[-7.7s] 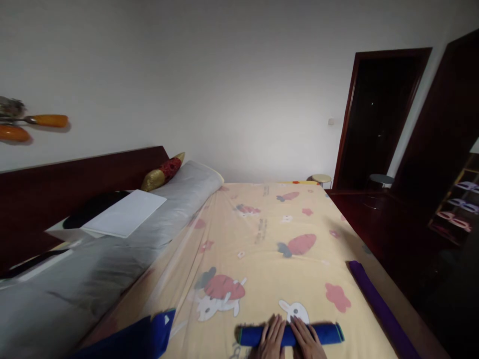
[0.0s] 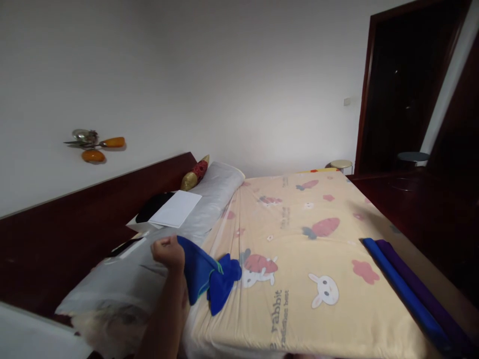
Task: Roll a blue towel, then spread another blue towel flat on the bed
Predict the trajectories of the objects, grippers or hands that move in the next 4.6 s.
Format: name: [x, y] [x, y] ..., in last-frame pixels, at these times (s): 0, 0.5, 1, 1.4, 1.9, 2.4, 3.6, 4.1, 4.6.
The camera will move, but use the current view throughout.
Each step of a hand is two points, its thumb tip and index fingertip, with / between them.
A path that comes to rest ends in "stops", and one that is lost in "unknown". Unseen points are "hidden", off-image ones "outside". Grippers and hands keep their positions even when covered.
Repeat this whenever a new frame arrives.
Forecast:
blue towel with green trim: [198, 267] [276, 268] [347, 314] [348, 298] [376, 324] [355, 314] [356, 332] [354, 310] [305, 313]
left hand: [176, 234]/[173, 242] [261, 235]/[255, 239] [311, 249]/[302, 253] [317, 253]/[310, 258] outside/[375, 315] [350, 295]/[351, 293] [345, 293]/[350, 304] [257, 253]/[257, 257] [189, 280]/[179, 279]

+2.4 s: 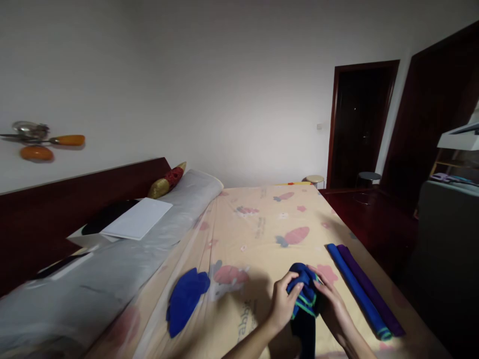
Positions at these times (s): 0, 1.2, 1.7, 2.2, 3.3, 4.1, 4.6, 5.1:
blue towel with green trim: [304, 299] [302, 311] [301, 293] [264, 306] [273, 240] [280, 285] [282, 291] [281, 293]
left hand: [302, 284]/[303, 283] [296, 280]/[299, 290] [225, 251]/[225, 256] [153, 279]/[142, 280] unknown
right hand: [316, 282]/[310, 267] [314, 285]/[309, 285] [368, 263]/[363, 257] unknown

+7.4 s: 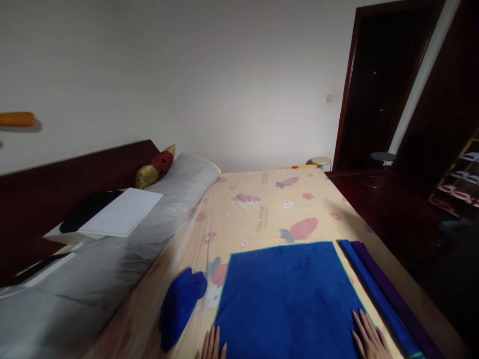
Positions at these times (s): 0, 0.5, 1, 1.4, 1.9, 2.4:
blue towel with green trim: [288, 297] [287, 283] [283, 275] [281, 265] [281, 268] [281, 262]
left hand: [221, 345]/[220, 323] [283, 301]/[284, 285] [258, 290]/[259, 276] [242, 260]/[239, 251] [249, 255]/[247, 245] [278, 258]/[278, 246]
right hand: [352, 337]/[349, 315] [287, 301]/[284, 286] [297, 292]/[296, 277] [311, 253]/[313, 242] [308, 249]/[309, 240] [279, 258]/[275, 249]

